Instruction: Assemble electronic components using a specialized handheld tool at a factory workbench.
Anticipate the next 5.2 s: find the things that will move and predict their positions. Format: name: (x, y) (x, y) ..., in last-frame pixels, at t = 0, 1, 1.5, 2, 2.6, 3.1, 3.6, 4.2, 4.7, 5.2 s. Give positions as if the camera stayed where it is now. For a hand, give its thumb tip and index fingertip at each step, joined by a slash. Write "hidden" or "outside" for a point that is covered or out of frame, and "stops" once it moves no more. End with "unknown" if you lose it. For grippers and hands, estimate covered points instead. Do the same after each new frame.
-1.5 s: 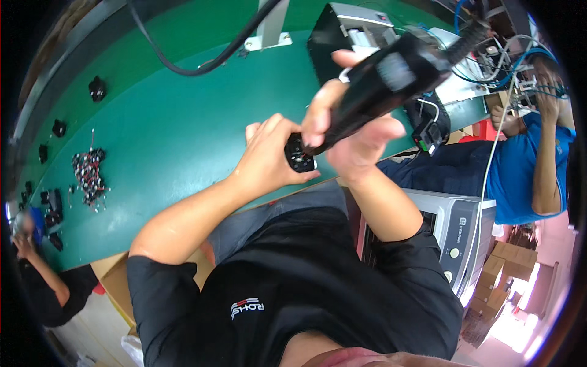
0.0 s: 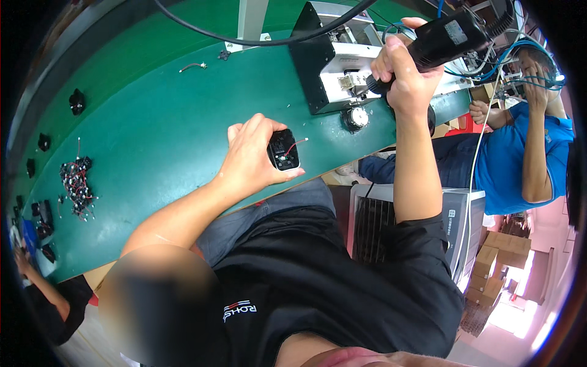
black electric screwdriver: (433, 48) (432, 52) (389, 95) (379, 98) (373, 95) (364, 92) (364, 99) (431, 77) (359, 77) (359, 103)
black plastic housing with red wire: (283, 150) (284, 150) (284, 149) (283, 150) (283, 150) (283, 149) (284, 152) (205, 92) (83, 96) (83, 96)
left hand: (295, 175)/(282, 132) (295, 174)/(283, 131) (298, 173)/(285, 129) (298, 172)/(285, 128) (295, 175)/(283, 130) (294, 174)/(283, 128) (296, 175)/(284, 132) (235, 112)/(216, 69) (66, 124)/(50, 104) (62, 226)/(43, 213)
right hand: (389, 40)/(401, 17) (398, 41)/(408, 21) (333, 94)/(348, 52) (321, 102)/(338, 68) (310, 102)/(330, 63) (303, 97)/(321, 63) (303, 103)/(322, 68) (411, 45)/(424, 10) (330, 69)/(337, 41) (333, 95)/(341, 72)

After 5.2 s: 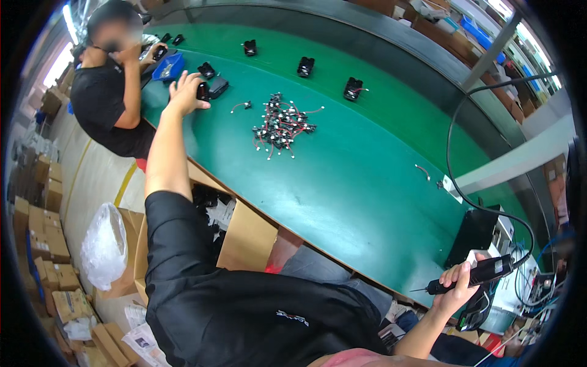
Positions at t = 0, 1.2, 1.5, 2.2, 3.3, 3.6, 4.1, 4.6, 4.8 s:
black electric screwdriver: (472, 275) (519, 263) (501, 295) (479, 285) (522, 284) (520, 273) (490, 297) (478, 292) (476, 292)
black plastic housing with red wire: (203, 91) (414, 270) stops
left hand: (204, 109)/(202, 80) (399, 294)/(424, 258) (400, 293)/(422, 262) (398, 292)/(420, 262) (400, 289)/(424, 259) stops
right hand: (467, 262)/(478, 252) (526, 284)/(518, 240) (501, 333)/(516, 261) (481, 315)/(472, 251) (524, 311)/(531, 255) (526, 296)/(523, 243) (496, 329)/(501, 261) (482, 319)/(480, 260) (476, 324)/(474, 265)

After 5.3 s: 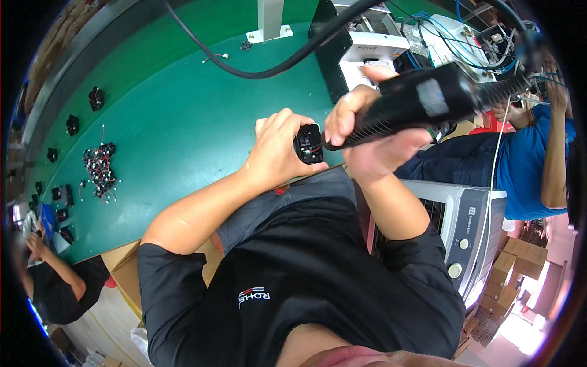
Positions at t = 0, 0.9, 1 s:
black electric screwdriver: (404, 108) (395, 115) (393, 115)
black plastic housing with red wire: (308, 144) (132, 64) (134, 63)
left hand: (320, 167)/(311, 128) (144, 70)/(127, 56) (145, 72)/(128, 57)
right hand: (441, 147)/(361, 66) (437, 110)/(384, 74) (432, 110)/(380, 77)

